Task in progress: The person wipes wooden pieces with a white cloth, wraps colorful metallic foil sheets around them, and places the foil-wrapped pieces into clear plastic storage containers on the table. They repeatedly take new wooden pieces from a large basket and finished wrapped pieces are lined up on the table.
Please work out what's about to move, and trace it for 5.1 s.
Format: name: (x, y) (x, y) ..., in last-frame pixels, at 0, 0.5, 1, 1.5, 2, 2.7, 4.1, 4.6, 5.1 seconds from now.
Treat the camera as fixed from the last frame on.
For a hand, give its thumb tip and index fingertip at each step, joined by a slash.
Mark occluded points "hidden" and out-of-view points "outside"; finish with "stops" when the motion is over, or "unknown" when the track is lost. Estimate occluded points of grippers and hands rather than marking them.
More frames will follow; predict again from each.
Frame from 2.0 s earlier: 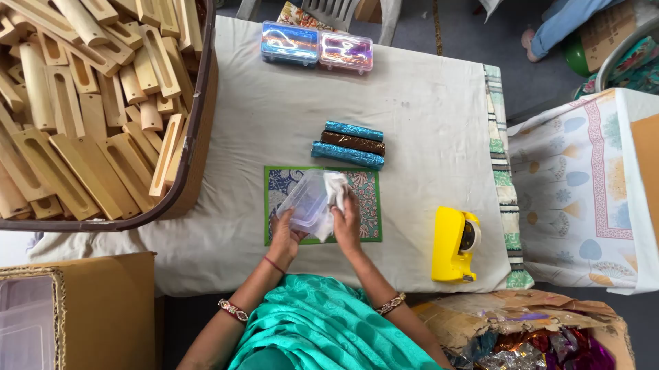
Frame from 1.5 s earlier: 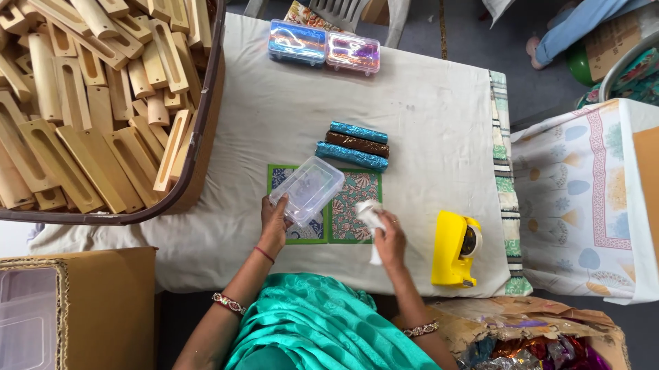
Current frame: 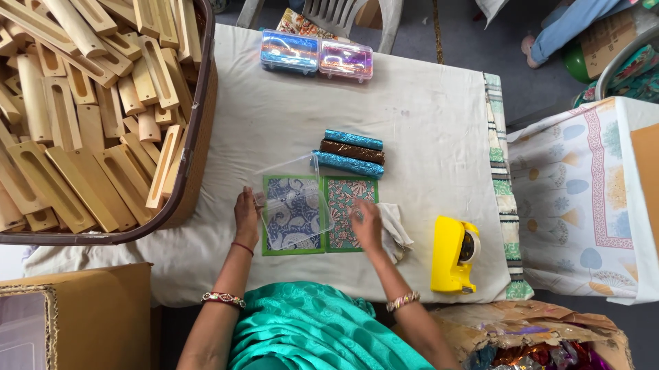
clear plastic box with hinged lid: (293, 209) (300, 217) (300, 218) (301, 210) (304, 201) (304, 210) stops
blue foil-wrapped piece: (348, 163) (340, 161) (340, 163) (339, 161) (320, 215) (303, 204) (300, 196) stops
left hand: (246, 188)/(256, 192) (261, 228)/(247, 212) (269, 204)/(267, 199) (268, 189)/(268, 197) (273, 175)/(271, 182) (274, 226)/(272, 205) (275, 215)/(272, 199) (274, 215)/(272, 206) (278, 214)/(272, 205)
right hand: (350, 212)/(355, 200) (350, 176)/(353, 156) (351, 176)/(351, 160) (355, 174)/(353, 159) (343, 226)/(337, 209) (312, 210)/(304, 204) (330, 216)/(327, 198) (331, 209)/(332, 190) (328, 209)/(329, 189)

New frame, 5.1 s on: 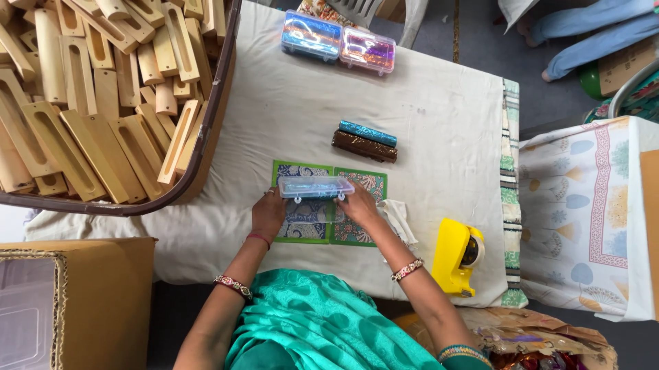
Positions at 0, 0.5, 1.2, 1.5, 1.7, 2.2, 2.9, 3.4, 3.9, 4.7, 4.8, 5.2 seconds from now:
brown foil-wrapped piece: (364, 147) (362, 150) (360, 150) (361, 157) (361, 158) (377, 205) (313, 198) (311, 195) (313, 190) stops
left hand: (286, 200)/(281, 191) (289, 196)/(280, 185) (288, 190)/(282, 179) (293, 190)/(283, 175) (284, 184)/(283, 181) (283, 178)/(284, 183) (287, 194)/(280, 176) (291, 203)/(289, 193) (290, 203)/(290, 186) (294, 197)/(276, 179) (293, 202)/(280, 181) (295, 202)/(288, 184)
right hand: (336, 200)/(340, 180) (369, 167)/(372, 155) (361, 157)/(365, 153) (359, 167)/(365, 145) (361, 168)/(363, 154) (385, 219)/(388, 206) (316, 201)/(306, 190) (306, 204)/(302, 188) (336, 204)/(340, 191) (337, 201)/(345, 184) (336, 201)/(344, 187) (326, 196)/(327, 180)

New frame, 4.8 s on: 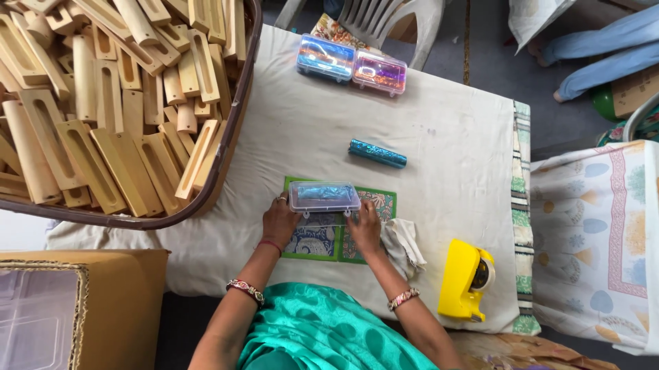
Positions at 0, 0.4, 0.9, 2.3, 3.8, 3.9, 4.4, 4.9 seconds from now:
blue foil-wrapped piece: (378, 153) (378, 153) (378, 153) (377, 231) (316, 214) stops
left hand: (303, 213)/(291, 193) (305, 213)/(298, 195) (301, 213)/(301, 199) (300, 189)/(301, 200) (296, 225)/(295, 203) stops
right hand: (345, 213)/(354, 200) (336, 208)/(337, 193) (335, 211)/(340, 197) (386, 246)/(386, 228) (330, 228)/(322, 201) (338, 230)/(338, 205) (340, 225)/(338, 205) (340, 223)/(340, 206)

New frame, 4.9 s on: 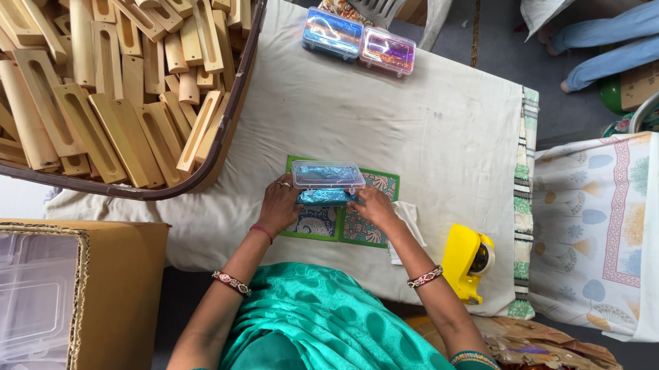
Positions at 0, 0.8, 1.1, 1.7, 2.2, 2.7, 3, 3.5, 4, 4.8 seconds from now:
left hand: (300, 207)/(303, 184) (301, 203)/(299, 184) (304, 203)/(299, 183) (320, 216)/(318, 191) (321, 210)/(323, 185) (328, 211)/(321, 183) (322, 211)/(319, 184) (313, 209)/(308, 193) (301, 206)/(303, 190) (299, 198)/(294, 194)
right hand: (346, 206)/(347, 189) (349, 196)/(355, 182) (349, 200)/(347, 187) (347, 202)/(353, 186) (352, 203)/(353, 191) (355, 196)/(362, 193) (361, 206)/(358, 195) (353, 198)/(355, 191) (355, 196)/(359, 195) (356, 200)/(357, 197)

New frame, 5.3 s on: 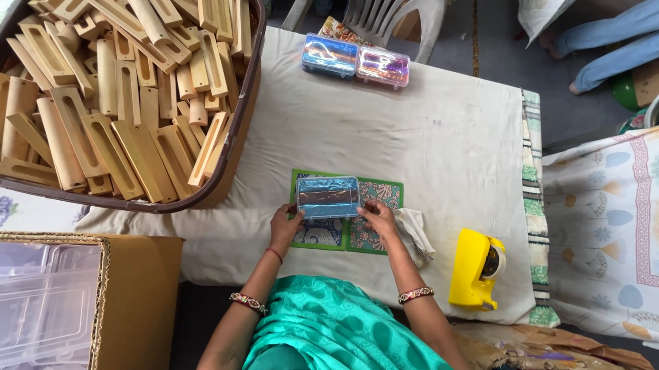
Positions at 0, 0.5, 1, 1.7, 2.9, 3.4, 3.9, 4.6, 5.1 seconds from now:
clear plastic box with hinged lid: (328, 197) (332, 200) (335, 204) (338, 202) (454, 72) (444, 70) (439, 84) stops
white wiping cloth: (414, 234) (414, 234) (414, 234) (414, 234) (414, 234) (414, 234) (414, 234) (410, 232) (449, 226)
blue foil-wrapped piece: (328, 185) (332, 188) (336, 192) (336, 192) (449, 78) (441, 75) stops
brown foil-wrapped piece: (328, 196) (331, 200) (334, 204) (335, 202) (451, 79) (443, 74) (439, 84) stops
blue foil-wrapped piece: (328, 210) (330, 212) (332, 215) (332, 215) (442, 96) stops
right hand: (359, 210)/(364, 203) (360, 215)/(358, 212) (357, 220)/(361, 215) (356, 219)/(354, 219) (458, 115)/(455, 118) (450, 110)/(447, 114) (437, 142)/(445, 142) (404, 246)/(430, 229) (437, 245)/(455, 231)

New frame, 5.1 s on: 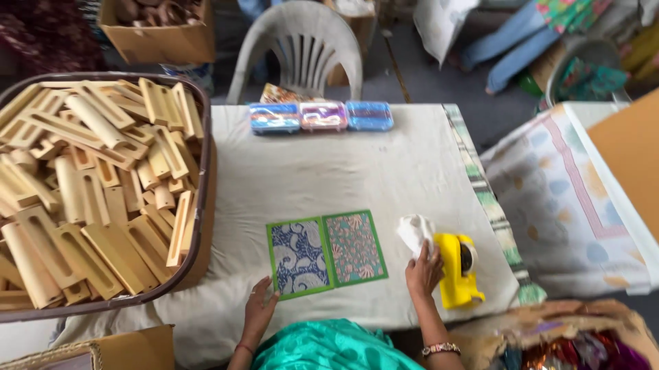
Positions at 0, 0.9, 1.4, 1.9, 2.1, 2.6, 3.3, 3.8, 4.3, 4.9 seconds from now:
white wiping cloth: (416, 234) (416, 235) (416, 235) (401, 227) (392, 221) (380, 232) (404, 236) (404, 237) (405, 237) (401, 233)
slotted wooden piece: hidden hidden hidden hidden hidden hidden (59, 256) (71, 252) (251, 223) (296, 248)
slotted wooden piece: hidden hidden hidden hidden hidden hidden (85, 250) (92, 248) (262, 222) (335, 235)
left hand: (277, 292)/(270, 278) (272, 271)/(266, 266) (271, 273)/(268, 265) (269, 257)/(273, 258) (275, 259)/(277, 262) (266, 281)/(266, 276) (106, 254)/(38, 255) (105, 254)/(62, 262) (259, 231)/(247, 212) (298, 245)/(301, 242)
right hand: (409, 256)/(420, 238) (376, 257)/(379, 243) (376, 257)/(376, 242) (386, 255)/(395, 235) (384, 244)/(395, 224) (387, 244)/(388, 238) (390, 246)/(403, 233) stops

